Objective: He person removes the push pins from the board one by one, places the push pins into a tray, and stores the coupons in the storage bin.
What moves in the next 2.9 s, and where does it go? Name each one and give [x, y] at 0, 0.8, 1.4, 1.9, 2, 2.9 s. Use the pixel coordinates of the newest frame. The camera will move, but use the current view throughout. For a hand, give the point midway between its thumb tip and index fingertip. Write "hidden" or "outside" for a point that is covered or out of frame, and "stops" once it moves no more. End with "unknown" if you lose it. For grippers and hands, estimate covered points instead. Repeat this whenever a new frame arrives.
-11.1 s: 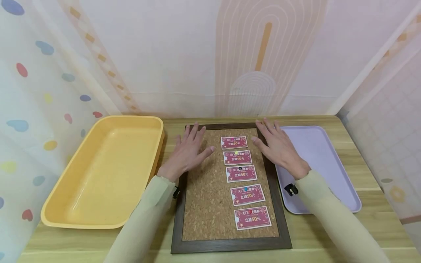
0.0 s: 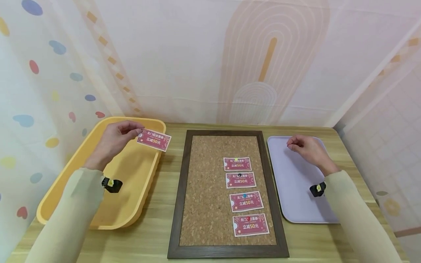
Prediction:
pink coupon: [154, 140] [143, 141] [143, 144] [143, 148] stops
left hand: [133, 130] [123, 134] [124, 137] [125, 142] [124, 141] [139, 124]
right hand: [278, 146] [279, 149] [278, 149] [276, 149] [276, 149] [270, 144]

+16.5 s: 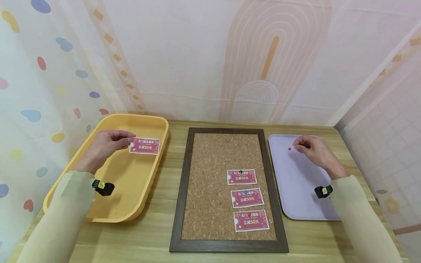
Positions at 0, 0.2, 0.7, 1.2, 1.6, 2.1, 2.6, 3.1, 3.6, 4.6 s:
pink coupon: [144, 146] [143, 148] [142, 155] [143, 156] stops
left hand: [125, 138] [123, 140] [124, 147] [126, 149] [125, 150] [121, 141] [130, 136] [154, 138] [187, 155] [216, 170]
right hand: [284, 146] [285, 148] [286, 152] [286, 154] [286, 154] [287, 151] [281, 146] [271, 149] [259, 157] [240, 164]

